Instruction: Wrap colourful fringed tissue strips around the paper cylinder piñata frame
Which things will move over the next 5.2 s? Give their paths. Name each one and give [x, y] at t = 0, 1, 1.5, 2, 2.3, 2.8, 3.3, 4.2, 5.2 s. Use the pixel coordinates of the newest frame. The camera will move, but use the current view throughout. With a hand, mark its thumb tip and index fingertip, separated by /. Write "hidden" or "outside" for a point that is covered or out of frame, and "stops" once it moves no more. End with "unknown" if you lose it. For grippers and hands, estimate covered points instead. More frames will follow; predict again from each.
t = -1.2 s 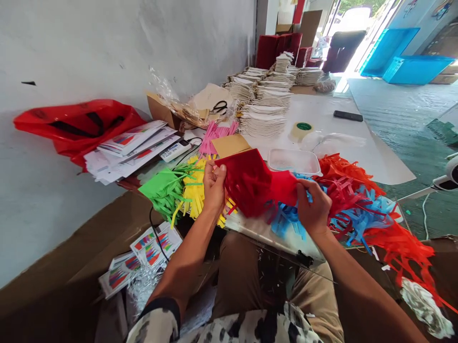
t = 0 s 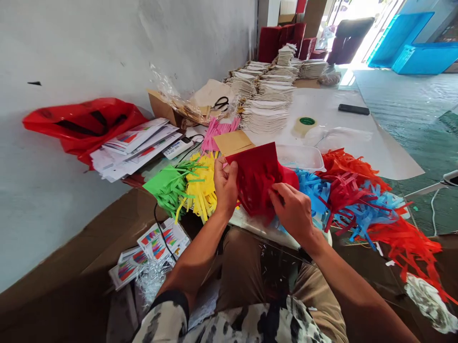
stack of dark red fringed tissue sheets: [256, 174] [235, 176] [242, 171] [258, 186] [250, 183] stops
single red fringed tissue piece: [286, 179] [280, 179] [312, 208] [386, 275] [314, 260] [342, 279] [351, 316] [337, 250] [326, 245]
left hand: [237, 161]/[233, 163] [218, 156]/[215, 157] [222, 155]/[218, 157] [253, 176]/[249, 168] [316, 216]/[316, 200] [364, 275]/[335, 261] [373, 299]/[344, 276] [326, 268]/[335, 261] [320, 247]/[306, 246]
right hand: [268, 191]/[264, 191] [304, 174]/[302, 174] unknown

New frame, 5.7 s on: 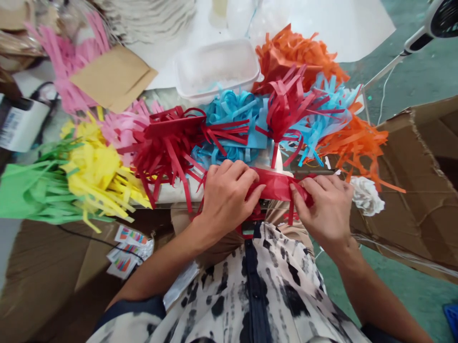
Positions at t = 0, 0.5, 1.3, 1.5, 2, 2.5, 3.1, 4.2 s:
single red fringed tissue piece: [273, 185] [277, 192] [275, 190] [283, 195] [286, 195] [273, 194] [283, 195] [273, 194]
left hand: [262, 183]/[253, 184] [265, 197]/[262, 187] [280, 214]/[288, 197] [279, 218]/[289, 199] [273, 222]/[286, 205] [246, 193]/[241, 193] [274, 210]/[280, 202] [258, 192]/[251, 194]
right hand: [293, 187]/[296, 190] [297, 192]/[302, 197] [294, 190]/[299, 191] [330, 193]/[332, 189] [299, 220]/[294, 207] [303, 216]/[298, 207] [290, 215]/[285, 203] [294, 194]/[297, 194]

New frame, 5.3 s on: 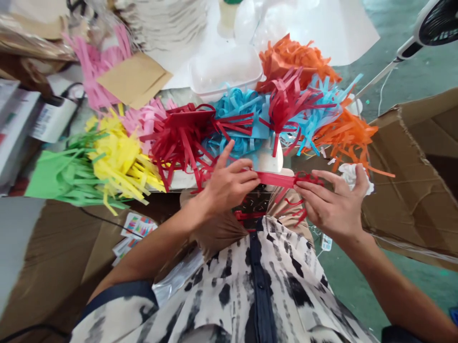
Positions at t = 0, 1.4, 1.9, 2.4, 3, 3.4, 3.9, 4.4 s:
single red fringed tissue piece: [276, 179] [284, 189] [287, 191] [275, 186] [277, 177] [276, 177] [277, 176] [273, 175]
left hand: [252, 180]/[260, 184] [265, 187]/[267, 187] [263, 187]/[270, 187] [264, 194]/[270, 189] [272, 191]/[273, 179] [262, 181]/[261, 180] [267, 182]/[261, 181] [254, 172]/[247, 175]
right hand: [303, 194]/[293, 191] [301, 199]/[303, 197] [332, 194]/[325, 188] [281, 208]/[277, 183] [281, 200]/[278, 175] [292, 191]/[288, 181] [291, 179]/[291, 177] [294, 175]/[298, 177]

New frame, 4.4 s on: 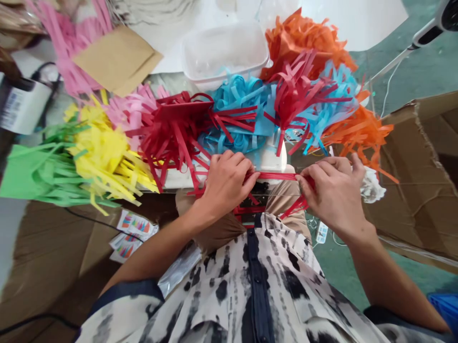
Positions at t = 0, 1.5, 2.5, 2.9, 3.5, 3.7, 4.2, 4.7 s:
single red fringed tissue piece: [276, 176] [282, 176] [277, 182] [270, 196] [281, 191] [280, 215] [276, 225] [268, 193]
left hand: [256, 173]/[248, 176] [274, 178]/[268, 177] [267, 189]/[274, 185] [264, 196]/[271, 193] [267, 206]/[261, 188] [306, 221]/[300, 210] [301, 205]/[286, 193] [300, 172]/[277, 163]
right hand: [299, 177]/[303, 179] [294, 179]/[289, 178] [292, 184]/[282, 179] [278, 197]/[273, 195] [333, 182]/[326, 185] [323, 203]/[309, 215] [308, 173]/[303, 172] [283, 143]/[280, 146]

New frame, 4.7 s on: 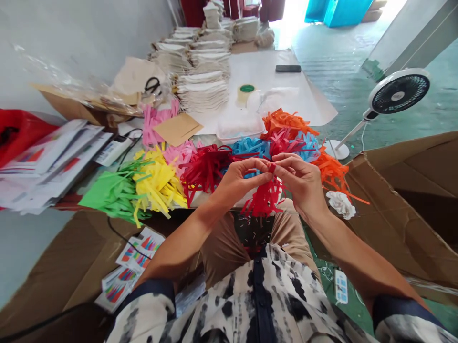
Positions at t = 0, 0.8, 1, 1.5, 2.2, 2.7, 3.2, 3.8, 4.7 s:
single red fringed tissue piece: [266, 192] [243, 200] [238, 200] [234, 199] [240, 197] [248, 203] [248, 202] [252, 203] [254, 202]
left hand: [279, 177]/[270, 177] [243, 171]/[241, 170] [239, 174]/[242, 174] [233, 167]/[235, 166] [254, 184]/[253, 183] [267, 199]/[265, 198] [273, 198]/[267, 196] [281, 201]/[272, 200] [277, 192]/[270, 196]
right hand: [272, 167]/[271, 169] [242, 125]/[240, 126] [241, 131]/[241, 131] [240, 124]/[242, 127] [259, 180]/[257, 181] [270, 194]/[270, 198] [273, 196]/[276, 200] [278, 196]/[281, 203] [276, 195]/[275, 190]

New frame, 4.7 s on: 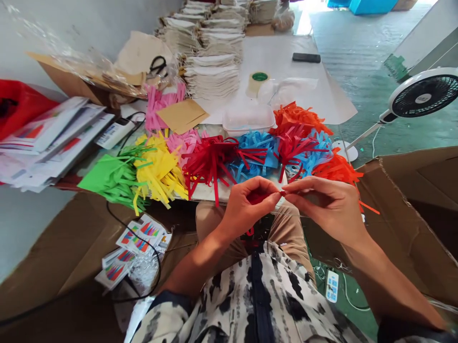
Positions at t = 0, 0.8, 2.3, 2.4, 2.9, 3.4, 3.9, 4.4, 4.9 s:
stack of dark red fringed tissue sheets: [211, 158] [211, 158] [211, 158] [211, 158] [211, 158] [211, 158] [211, 158] [215, 155] [222, 159]
single red fringed tissue piece: [259, 202] [261, 203] [268, 209] [265, 211] [269, 220] [302, 114] [271, 139] stops
left hand: [287, 195]/[278, 197] [284, 196]/[281, 198] [289, 206]/[287, 207] [288, 208]/[285, 214] [285, 210]/[282, 220] [255, 193]/[259, 193] [178, 162]/[176, 151] [206, 170]/[212, 160] [170, 166]/[169, 153]
right hand: [285, 197]/[284, 192] [285, 198]/[285, 194] [288, 201]/[287, 206] [290, 202]/[289, 208] [287, 204]/[283, 213] [290, 145]/[284, 139] [279, 170]/[270, 162] [224, 158]/[213, 147] [229, 157]/[230, 155]

